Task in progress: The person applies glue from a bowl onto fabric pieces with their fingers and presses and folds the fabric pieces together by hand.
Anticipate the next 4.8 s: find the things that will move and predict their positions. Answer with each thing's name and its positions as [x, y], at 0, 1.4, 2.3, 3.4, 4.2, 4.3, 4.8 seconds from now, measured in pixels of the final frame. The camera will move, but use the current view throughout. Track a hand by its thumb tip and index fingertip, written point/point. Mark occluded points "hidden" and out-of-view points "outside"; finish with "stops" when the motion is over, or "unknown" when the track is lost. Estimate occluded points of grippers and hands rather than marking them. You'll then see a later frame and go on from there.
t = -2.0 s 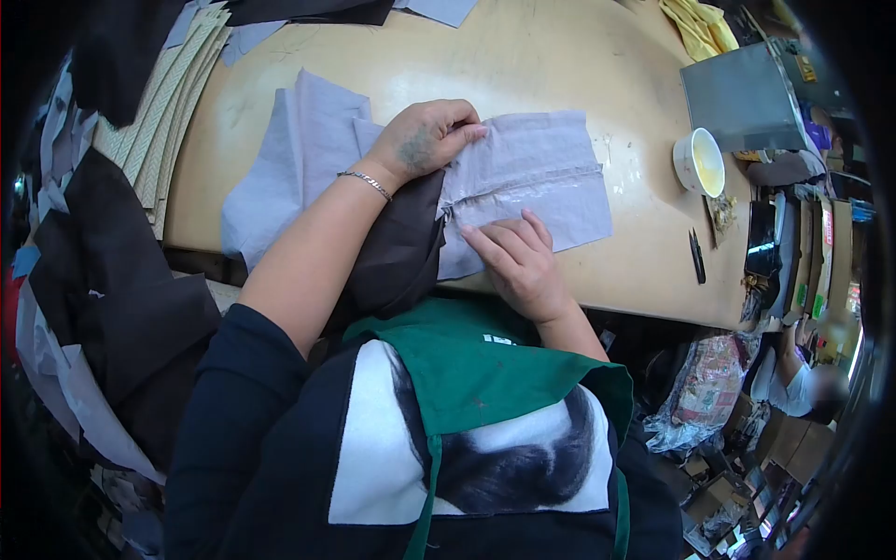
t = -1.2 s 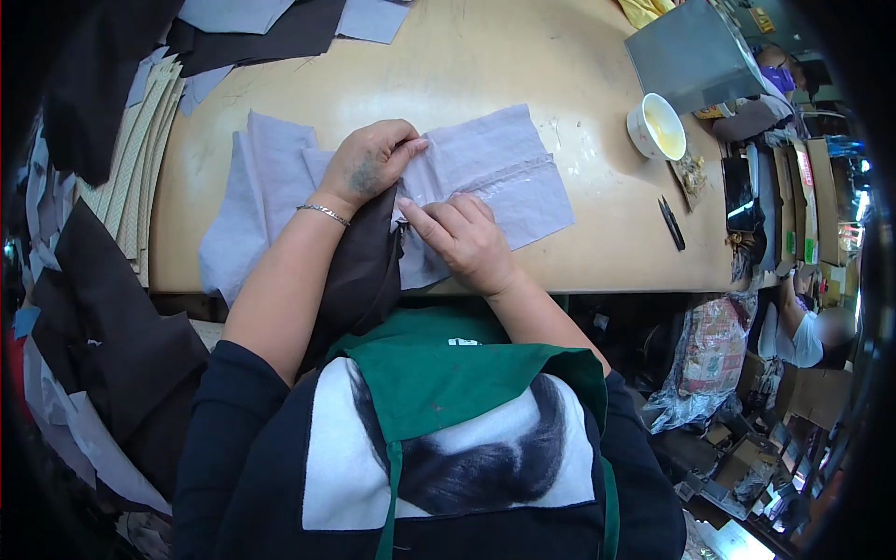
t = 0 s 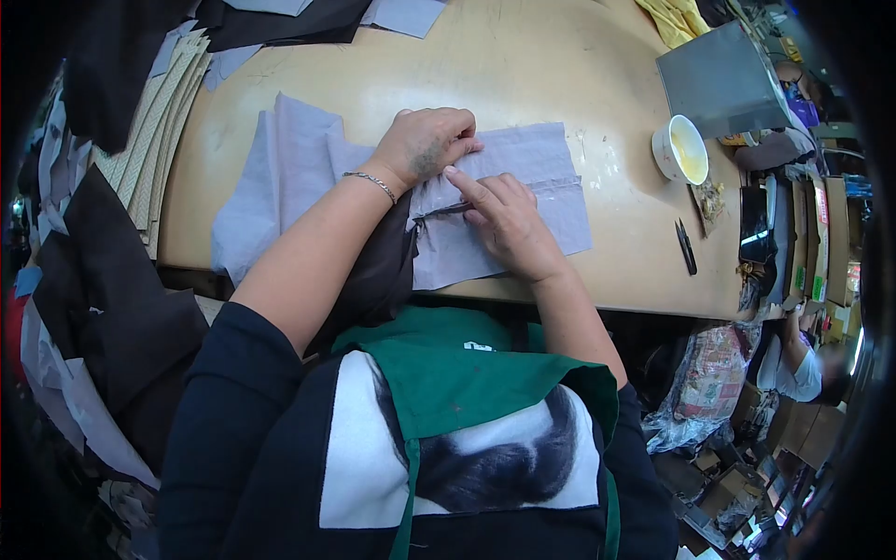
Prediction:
lavender and dark brown sewn fabric piece: [402, 217] [401, 220] [401, 221] [421, 209] stops
left hand: [478, 145]/[461, 136] [476, 144]/[459, 135] [477, 144]/[459, 136] [501, 163]/[517, 145] stops
right hand: [473, 218]/[448, 173] [477, 209]/[469, 156] [488, 222]/[465, 184] [542, 200]/[526, 163] [568, 218]/[570, 180] [595, 234]/[605, 194] [697, 201]/[715, 203]

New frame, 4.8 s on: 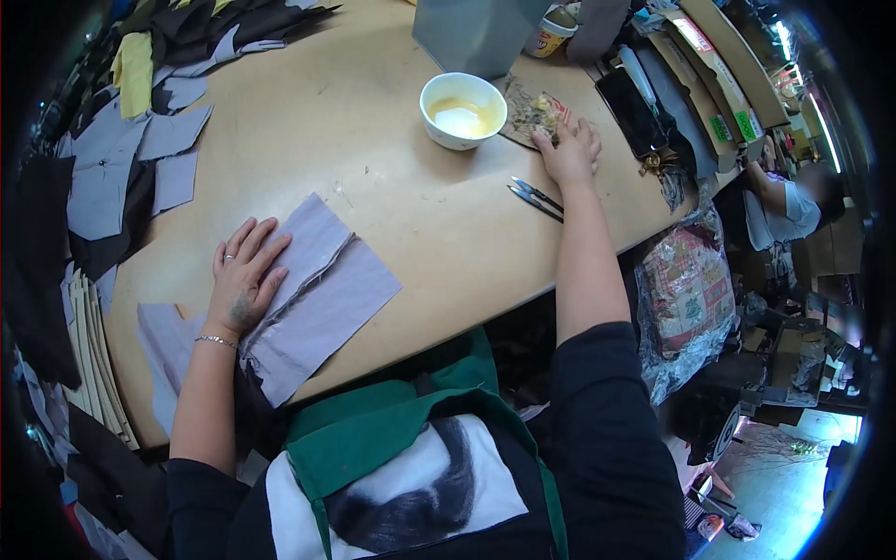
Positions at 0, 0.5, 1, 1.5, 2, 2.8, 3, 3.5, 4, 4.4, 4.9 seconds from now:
lavender and dark brown sewn fabric piece: [249, 350] [249, 350] [249, 350] [249, 350] [254, 340] [167, 334] [178, 358] [151, 246] [171, 241] [189, 289] [228, 337]
left hand: [281, 273]/[283, 240] [279, 273]/[282, 240] [279, 271]/[282, 238] [280, 270]/[272, 230] [282, 267]/[259, 263] [48, 300]/[52, 296] [194, 402]/[183, 426] [217, 157]/[202, 131] [213, 325]/[177, 295] [235, 404]/[237, 393] [273, 265]/[259, 235]
right hand: [534, 139]/[561, 124] [535, 139]/[558, 136] [530, 151]/[563, 112] [533, 139]/[561, 114] [593, 166]/[638, 157] [500, 221]/[528, 189] [498, 221]/[522, 190] [502, 219]/[523, 191] [421, 258]/[431, 223] [339, 272]/[325, 242] [432, 313]/[435, 302]

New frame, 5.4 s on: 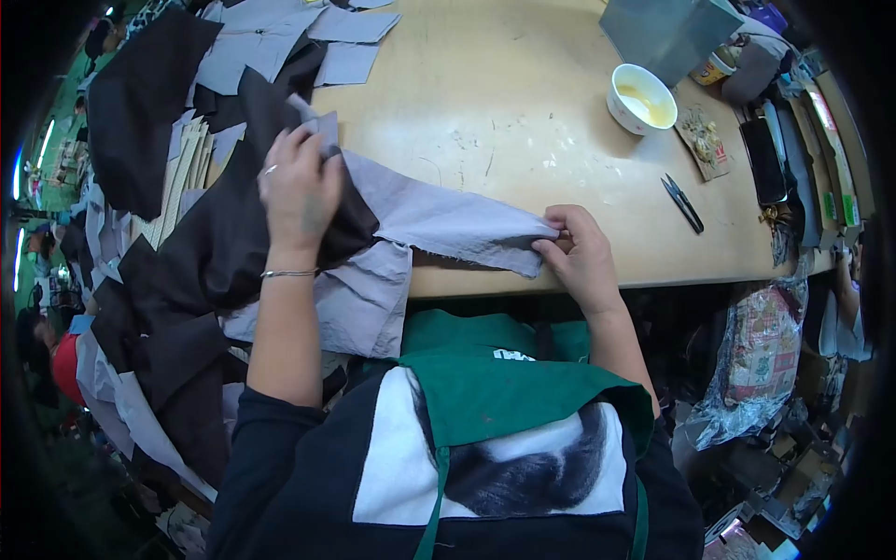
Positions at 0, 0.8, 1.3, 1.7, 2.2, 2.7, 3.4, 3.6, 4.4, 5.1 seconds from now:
lavender and dark brown sewn fabric piece: [329, 238] [350, 216] [341, 217] [332, 216] [272, 225] [275, 287] [350, 207] [362, 204] [358, 205] [355, 207]
left hand: [337, 160]/[321, 133] [445, 207]/[475, 189] [420, 212]/[457, 188] [417, 207]/[442, 187] [349, 196]/[351, 186] [265, 244]/[248, 252] [442, 291]/[436, 259] [476, 241]/[464, 214] unknown
right hand: [533, 244]/[543, 218] [543, 243]/[559, 209] [518, 253]/[534, 211] [505, 265]/[505, 241] [574, 231]/[576, 209] [474, 228]/[480, 236] [556, 184]/[564, 197] [569, 192]/[583, 187] [545, 212]/[559, 175] [671, 201]/[695, 178]

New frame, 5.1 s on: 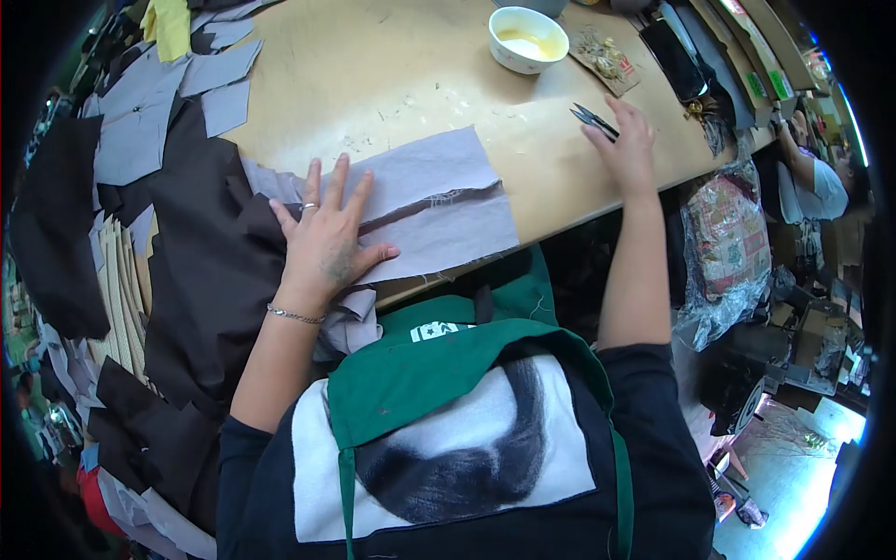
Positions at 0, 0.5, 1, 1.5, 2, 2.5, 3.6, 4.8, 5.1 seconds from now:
lavender and dark brown sewn fabric piece: [273, 252] [296, 246] [284, 243] [280, 249] [278, 249] [278, 248] [279, 264] [272, 263] [273, 259]
black thread snips: [596, 123] [565, 140] [479, 178] [470, 175] [458, 179] [447, 182] [581, 118] [590, 124] [590, 124]
left hand: [388, 251]/[369, 177] [441, 201]/[437, 192] [431, 185]/[425, 183] [424, 181]/[419, 180] [422, 178]/[416, 180] [416, 175]/[409, 176] [272, 432]/[269, 431] [334, 297]/[336, 279] [340, 306]/[337, 299]
right hand: [586, 128]/[605, 98] [568, 161]/[565, 131] [494, 194]/[482, 167] [485, 189]/[471, 165] [470, 193]/[457, 172] [457, 196]/[442, 174] [578, 127]/[585, 105] [388, 260]/[370, 248] [395, 264]/[378, 251]

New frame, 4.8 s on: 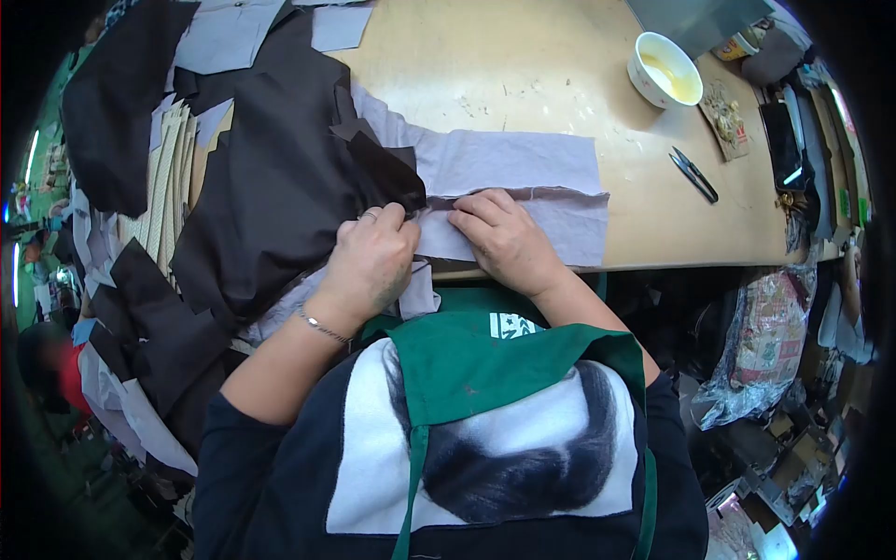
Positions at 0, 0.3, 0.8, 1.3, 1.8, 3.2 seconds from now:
white bowl of yellow glue: [664, 71] [664, 71] [664, 71] [664, 71] [664, 71] [642, 81]
left hand: [400, 253]/[409, 236] [406, 266]/[405, 257] [423, 260]/[408, 237] [446, 235]/[445, 188] [429, 235]/[409, 165] [429, 232]/[405, 171]
right hand: [470, 235]/[456, 218] [475, 242]/[463, 223] [491, 242]/[482, 225] [491, 244]/[482, 227] [494, 251]/[481, 228] [669, 93]/[660, 102]

